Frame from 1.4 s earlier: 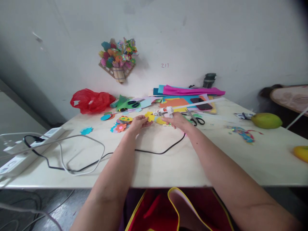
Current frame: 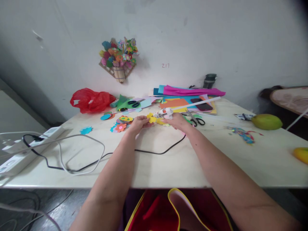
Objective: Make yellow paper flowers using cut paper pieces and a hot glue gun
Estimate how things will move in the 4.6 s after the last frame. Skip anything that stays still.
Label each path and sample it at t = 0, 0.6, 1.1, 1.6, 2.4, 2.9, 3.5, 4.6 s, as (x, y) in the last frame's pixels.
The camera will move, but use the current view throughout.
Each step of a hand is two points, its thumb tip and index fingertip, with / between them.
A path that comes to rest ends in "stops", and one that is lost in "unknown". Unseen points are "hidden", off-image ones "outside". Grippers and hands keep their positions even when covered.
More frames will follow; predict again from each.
white hot glue gun: (167, 113) (167, 113) (167, 113) (167, 113) (172, 109) (168, 110) (147, 125) (151, 128)
yellow paper flower: (151, 118) (150, 117) (151, 118) (151, 118) (151, 116) (140, 108) (145, 107) (153, 111)
left hand: (151, 119)/(149, 120) (150, 118)/(148, 119) (151, 118)/(149, 120) (151, 119)/(149, 120) (150, 117)/(148, 118) (140, 110)/(138, 112) (143, 109)/(142, 110) (152, 114)/(150, 114)
right hand: (162, 121)/(166, 122) (162, 120)/(167, 121) (162, 121)/(166, 121) (161, 121)/(165, 121) (165, 115)/(168, 116) (163, 115)/(169, 113) (154, 128)/(151, 122) (175, 119)/(174, 121)

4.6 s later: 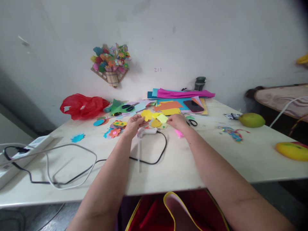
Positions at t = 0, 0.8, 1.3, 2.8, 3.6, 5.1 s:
yellow paper flower: (146, 115) (150, 118) (154, 120) (155, 120) (157, 121) (157, 120)
left hand: (145, 118)/(143, 118) (148, 120)/(145, 120) (151, 122)/(149, 122) (153, 123)/(151, 123) (156, 122)/(156, 118) (156, 122)/(154, 124)
right hand: (168, 122)/(167, 123) (163, 118)/(162, 119) (157, 117)/(156, 118) (155, 119)/(155, 120) (156, 118)/(160, 122) (156, 117)/(158, 121)

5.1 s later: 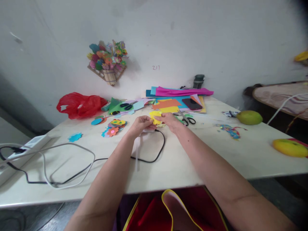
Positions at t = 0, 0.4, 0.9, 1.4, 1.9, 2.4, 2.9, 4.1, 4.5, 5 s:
left hand: (154, 121)/(152, 122) (154, 120)/(151, 122) (155, 121)/(152, 123) (152, 119)/(150, 120) (149, 117)/(148, 119) (152, 120)/(150, 121) (151, 117)/(150, 120) (143, 112)/(143, 115) (146, 115)/(146, 116) (150, 118)/(150, 117)
right hand: (154, 116)/(156, 119) (154, 116)/(157, 120) (154, 117)/(155, 119) (162, 109)/(162, 111) (165, 107)/(163, 113) (156, 114)/(158, 117) (154, 117)/(157, 118) (156, 115)/(159, 117) stops

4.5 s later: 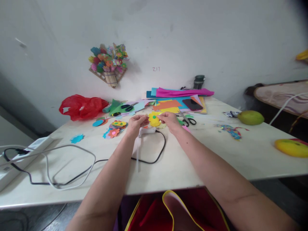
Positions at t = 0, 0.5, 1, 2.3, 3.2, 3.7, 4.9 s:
left hand: (147, 116)/(147, 118) (150, 119)/(150, 118) (149, 119)/(148, 120) (149, 120)/(149, 120) (151, 121)/(150, 122) (148, 120)/(148, 121) (151, 121)/(150, 121)
right hand: (157, 116)/(160, 117) (157, 115)/(160, 117) (158, 116)/(157, 116) (155, 118)/(157, 120) (156, 122)/(160, 124) (161, 117)/(159, 116) (154, 119)/(157, 122)

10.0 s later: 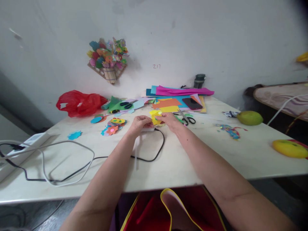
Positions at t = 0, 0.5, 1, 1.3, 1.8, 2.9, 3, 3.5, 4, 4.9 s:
left hand: (152, 119)/(152, 121) (153, 120)/(152, 122) (151, 119)/(151, 121) (151, 119)/(151, 121) (152, 119)/(151, 120) (151, 119)/(151, 120) (151, 119)/(151, 121) (144, 114)/(146, 115) (150, 115)/(148, 120) (149, 115)/(148, 119)
right hand: (155, 116)/(157, 119) (154, 119)/(157, 121) (158, 111)/(156, 118) (155, 115)/(158, 119) (156, 113)/(156, 117) (158, 111)/(156, 116) (158, 111)/(156, 115) (154, 114)/(157, 119) (153, 115)/(156, 120) (157, 115)/(154, 112)

